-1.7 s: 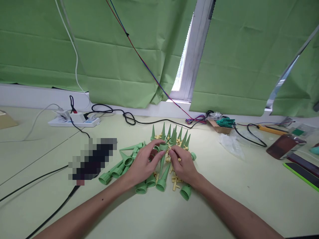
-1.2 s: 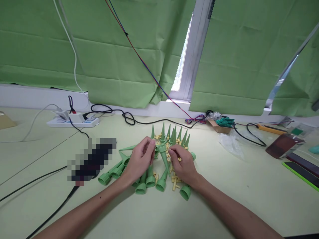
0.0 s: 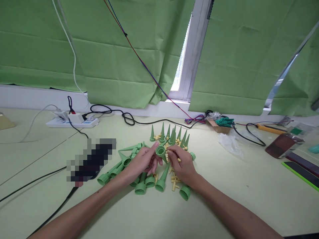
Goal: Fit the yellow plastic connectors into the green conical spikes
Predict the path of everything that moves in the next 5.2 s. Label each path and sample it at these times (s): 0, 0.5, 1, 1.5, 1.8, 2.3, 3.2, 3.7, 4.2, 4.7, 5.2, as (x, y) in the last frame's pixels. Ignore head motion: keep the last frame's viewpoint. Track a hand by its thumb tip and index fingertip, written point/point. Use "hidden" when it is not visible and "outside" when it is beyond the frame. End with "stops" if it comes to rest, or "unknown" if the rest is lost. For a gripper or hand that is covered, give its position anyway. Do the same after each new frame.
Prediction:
left hand: (160, 144)/(160, 167) (160, 144)/(161, 165) (163, 149)/(160, 160) (167, 156)/(164, 155) (166, 156)/(164, 154) (165, 154)/(164, 146) (168, 156)/(156, 161) (162, 157)/(167, 157) (162, 151)/(160, 156) (166, 152)/(162, 160) (166, 153)/(159, 160)
right hand: (170, 151)/(166, 155) (169, 151)/(167, 156) (169, 151)/(169, 158) (170, 150)/(173, 159) (169, 151)/(174, 160) (173, 148)/(176, 157) (171, 150)/(173, 159) (171, 151)/(176, 161) (172, 149)/(173, 158) (169, 151)/(170, 158) (169, 151)/(173, 160)

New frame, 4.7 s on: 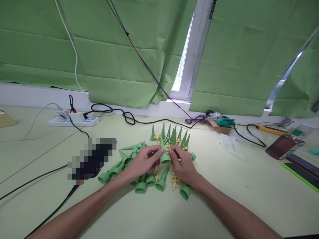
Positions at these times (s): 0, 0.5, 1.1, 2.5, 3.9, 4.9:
yellow plastic connector: (168, 152) (168, 153) hidden (165, 154) (162, 162) (162, 162)
right hand: (170, 151)/(171, 157) (170, 150)/(174, 160) (169, 151)/(174, 160) (166, 154)/(172, 163) (161, 164)/(167, 169) (161, 164)/(167, 169)

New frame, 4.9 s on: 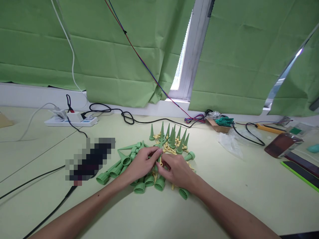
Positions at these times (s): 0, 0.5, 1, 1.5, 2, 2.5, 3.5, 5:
green conical spike: (160, 154) (160, 155) (156, 162) (157, 162) (157, 164) (159, 165) stops
yellow plastic connector: (161, 162) (162, 161) (160, 158) (163, 158) (162, 159) (163, 158) (163, 152) (163, 154)
left hand: (163, 150)/(157, 161) (162, 149)/(158, 160) (159, 150)/(158, 142) (159, 151)/(160, 155) (160, 154)/(158, 162) (161, 154)/(155, 163) (161, 152)/(161, 154) (159, 155)/(160, 159)
right hand: (159, 164)/(166, 169) (158, 164)/(167, 168) (162, 158)/(171, 165) (168, 151)/(168, 157) (168, 157)/(166, 160) (167, 158)/(166, 161) (169, 151)/(164, 151) (166, 151)/(163, 152)

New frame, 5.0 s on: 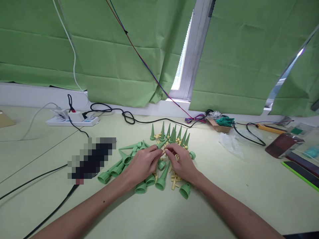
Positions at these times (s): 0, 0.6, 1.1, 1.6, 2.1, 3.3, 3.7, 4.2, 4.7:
green conical spike: (161, 164) (161, 164) (162, 164) (158, 160) (158, 159) (158, 157) stops
left hand: (160, 154)/(161, 159) (160, 154)/(161, 160) (162, 155)/(160, 161) (166, 157)/(159, 160) (166, 161)/(158, 161) (162, 159)/(161, 152) (159, 155)/(160, 153) (159, 153)/(162, 153) (160, 152)/(165, 151)

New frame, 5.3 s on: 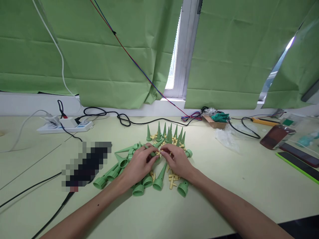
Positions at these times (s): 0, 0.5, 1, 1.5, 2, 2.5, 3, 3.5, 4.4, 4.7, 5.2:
right hand: (162, 152)/(160, 153) (162, 150)/(163, 156) (162, 149)/(172, 161) (164, 149)/(161, 152) (163, 150)/(168, 160) (162, 150)/(162, 155) (162, 153)/(160, 154) (161, 151)/(168, 160) (161, 154)/(162, 158) (161, 153)/(166, 161) (161, 155)/(158, 154)

